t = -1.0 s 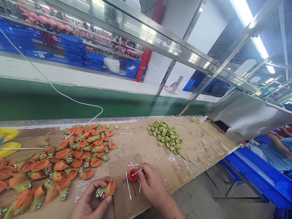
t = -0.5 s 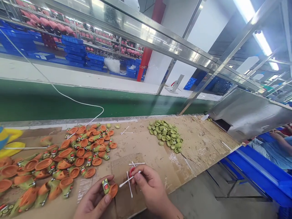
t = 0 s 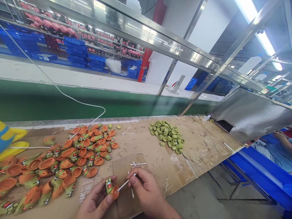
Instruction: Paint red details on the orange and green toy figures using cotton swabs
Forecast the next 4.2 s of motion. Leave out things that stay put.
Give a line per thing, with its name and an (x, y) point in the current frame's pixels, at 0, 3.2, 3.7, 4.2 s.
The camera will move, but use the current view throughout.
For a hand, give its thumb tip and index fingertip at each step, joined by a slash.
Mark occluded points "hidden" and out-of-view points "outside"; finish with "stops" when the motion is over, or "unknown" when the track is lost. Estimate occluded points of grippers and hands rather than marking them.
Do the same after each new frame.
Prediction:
orange and green toy figure: (112, 190) (109, 205) (100, 200) (95, 195)
white cotton swab: (126, 182) (140, 174) stops
green oval toy base: hidden (117, 199) (105, 198) (93, 196)
right hand: (130, 177)/(127, 182) (115, 207)/(112, 196) (105, 204)/(93, 196) (161, 158)/(157, 154)

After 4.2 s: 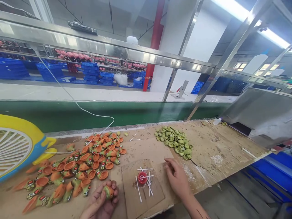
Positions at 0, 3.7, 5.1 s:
orange and green toy figure: (36, 203) hidden (128, 190)
right hand: (168, 164)/(164, 160) (151, 176)/(147, 178) (149, 172)/(146, 176)

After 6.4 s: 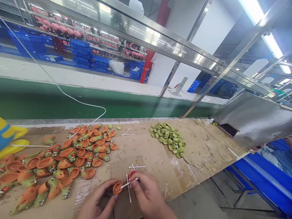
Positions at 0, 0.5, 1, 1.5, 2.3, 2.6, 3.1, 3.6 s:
orange and green toy figure: (117, 189) (114, 186) (112, 187) (112, 189) (112, 191) (111, 188) (109, 185) (110, 187)
white cotton swab: (129, 183) (139, 174) (139, 174) (128, 182) (131, 178) (138, 174) (138, 175) (125, 180)
left hand: (117, 192)/(118, 182) (110, 188)/(114, 177) (114, 190)/(113, 179) (115, 192)/(116, 182) (116, 194)/(116, 182) unknown
right hand: (133, 181)/(129, 187) (142, 173)/(138, 175) (143, 174)/(138, 176) (133, 180)/(129, 185) (135, 176)/(131, 180) (140, 172)/(137, 174) (141, 172)/(137, 176) (129, 176)/(126, 184)

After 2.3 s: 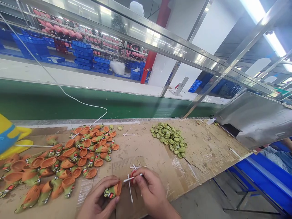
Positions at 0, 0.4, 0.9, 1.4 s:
orange and green toy figure: (114, 190) (113, 188) (111, 185) (112, 187)
white cotton swab: (132, 178) (139, 174) (140, 175) (127, 180)
right hand: (137, 175)/(132, 180) (141, 172)/(138, 174) (142, 172)/(138, 176) (130, 176)/(128, 183)

